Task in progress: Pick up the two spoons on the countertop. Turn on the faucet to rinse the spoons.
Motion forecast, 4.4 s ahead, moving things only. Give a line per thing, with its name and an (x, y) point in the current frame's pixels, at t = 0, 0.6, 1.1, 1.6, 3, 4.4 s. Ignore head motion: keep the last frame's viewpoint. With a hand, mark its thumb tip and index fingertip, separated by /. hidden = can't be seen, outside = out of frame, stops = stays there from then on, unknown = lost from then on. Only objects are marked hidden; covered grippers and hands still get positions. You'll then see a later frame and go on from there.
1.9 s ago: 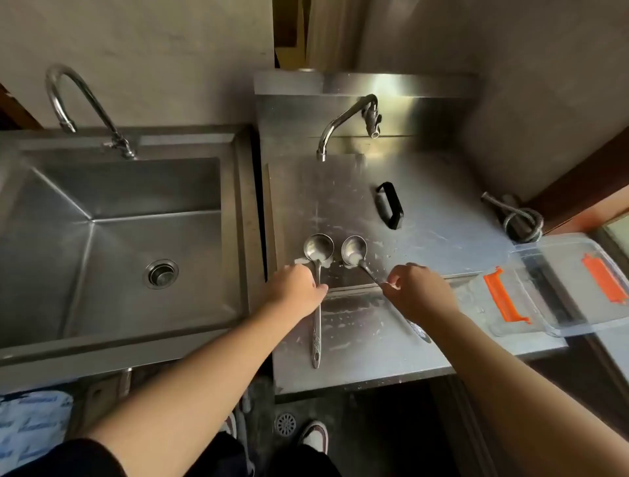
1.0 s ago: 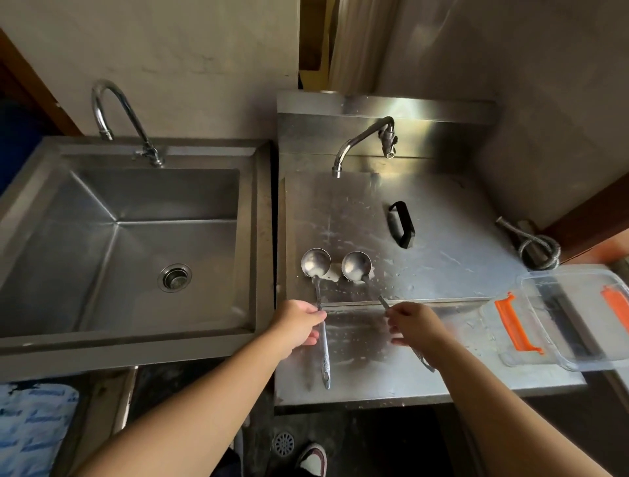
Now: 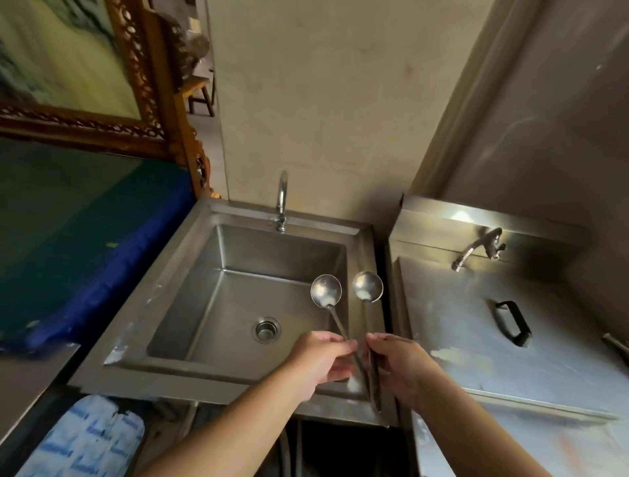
long-handled steel spoon: (342, 329) (242, 305) (256, 268) (272, 260) (286, 251) (288, 254)
long-handled steel spoon: (371, 329) (271, 305) (277, 266) (292, 251) (308, 239) (306, 243)
left hand: (357, 346)/(349, 348) (255, 311)/(256, 318) (270, 273)/(269, 281) (271, 262)/(269, 277) (271, 223)/(271, 222) (272, 243)/(279, 241)
right hand: (366, 341)/(362, 348) (257, 316)/(254, 325) (276, 273)/(274, 280) (281, 253)/(289, 260) (292, 246)/(308, 255) (293, 250)/(304, 256)

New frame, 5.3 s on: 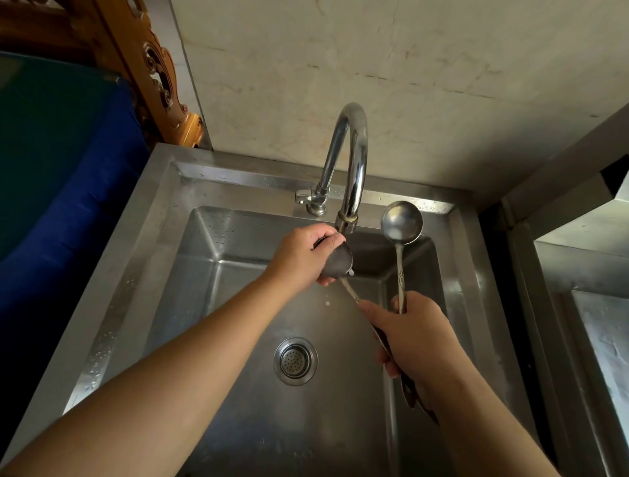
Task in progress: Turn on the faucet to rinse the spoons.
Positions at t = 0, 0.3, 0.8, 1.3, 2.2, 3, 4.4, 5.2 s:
long-handled steel spoon: (360, 301) (355, 299) (349, 303) (347, 294) (318, 322) (289, 353) (293, 340) (294, 341)
long-handled steel spoon: (401, 285) (399, 283) (388, 285) (391, 279) (354, 298) (321, 319) (332, 315) (328, 319)
left hand: (341, 235)/(350, 245) (330, 271)/(343, 232) (343, 257)/(340, 240) (322, 258)/(335, 218) (284, 253)/(305, 252) (338, 258)/(329, 240) (314, 262)/(339, 233) (315, 232)/(331, 234)
right hand: (363, 300)/(385, 316) (361, 297)/(380, 310) (350, 299)/(366, 311) (350, 288)/(371, 303) (320, 316)/(343, 329) (285, 340)/(306, 348) (295, 331)/(318, 338) (297, 335)/(320, 345)

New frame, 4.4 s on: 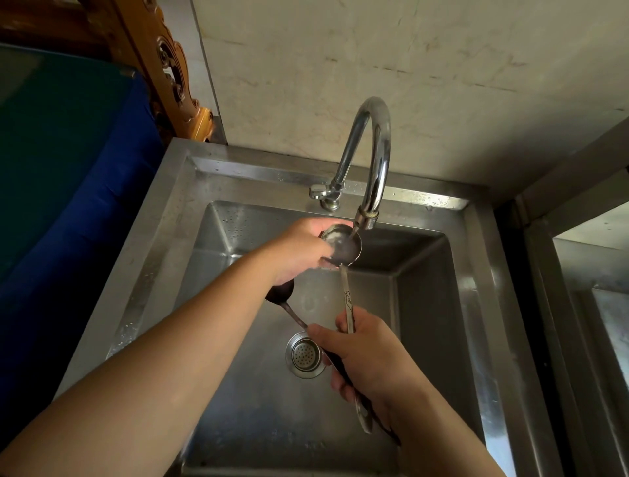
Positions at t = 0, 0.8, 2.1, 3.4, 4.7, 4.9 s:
long-handled steel spoon: (312, 334) (312, 335) (357, 294) (356, 289) (333, 310) (341, 310)
long-handled steel spoon: (349, 310) (345, 314) (372, 284) (378, 286) (351, 297) (361, 296)
left hand: (330, 257)/(355, 229) (331, 228)/(347, 230) (321, 234)/(343, 236) (354, 217)/(366, 230) (364, 217)/(352, 234) (358, 215)/(348, 238)
right hand: (313, 325)/(336, 333) (315, 330)/(338, 340) (366, 299)/(361, 324) (367, 293)/(364, 321) (348, 314)/(349, 339) (358, 311)/(355, 346)

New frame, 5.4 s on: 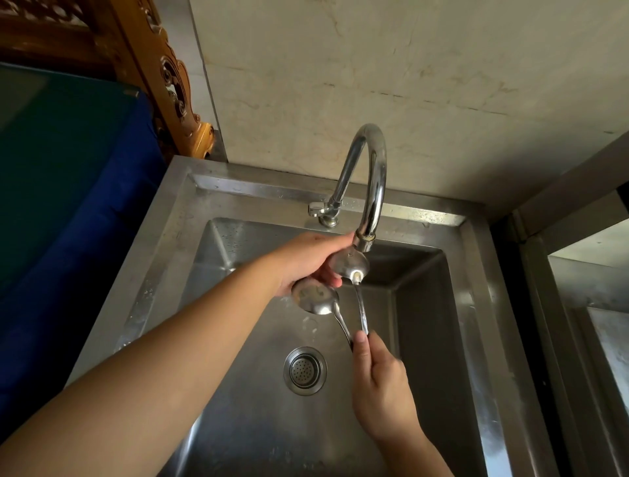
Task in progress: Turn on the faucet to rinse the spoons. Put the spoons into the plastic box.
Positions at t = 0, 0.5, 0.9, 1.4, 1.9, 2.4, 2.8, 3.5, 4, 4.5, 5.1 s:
long-handled steel spoon: (344, 330) (360, 314) (355, 313) (336, 328) (271, 365) (148, 111) hidden hidden hidden hidden outside
long-handled steel spoon: (363, 317) (384, 312) (377, 317) (357, 344) (393, 368) outside hidden hidden hidden hidden hidden
left hand: (359, 243)/(352, 261) (319, 236)/(319, 202) (303, 269)/(318, 219) (342, 338)/(356, 342) (275, 369)/(279, 372) unknown
right hand: (362, 337)/(352, 365) (372, 329)/(380, 361) (358, 324)/(369, 360) (347, 343)/(326, 364) (412, 394)/(398, 392) unknown

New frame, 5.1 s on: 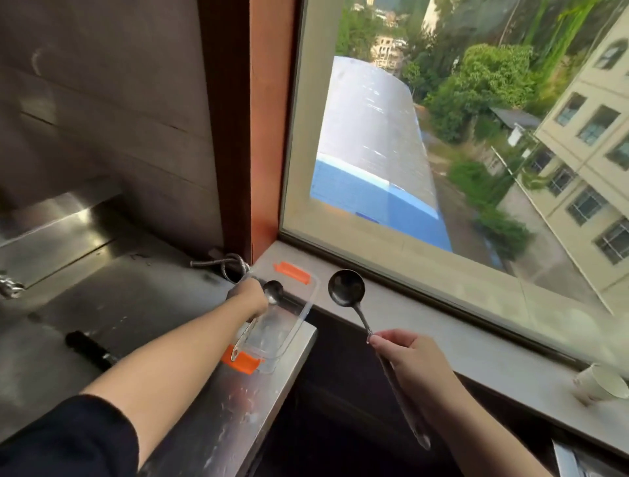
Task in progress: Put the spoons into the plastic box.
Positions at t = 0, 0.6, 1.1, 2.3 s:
long-handled steel spoon: (255, 315) (266, 306) (246, 313) (246, 313)
long-handled steel spoon: (372, 340) (355, 341) (281, 311) (275, 325)
left hand: (258, 312)/(254, 307) (260, 297)/(261, 296) (264, 368)/(265, 364) (257, 352)/(261, 358)
right hand: (370, 334)/(366, 343) (348, 346)/(349, 350) (277, 326)/(275, 322) (263, 327)/(274, 338)

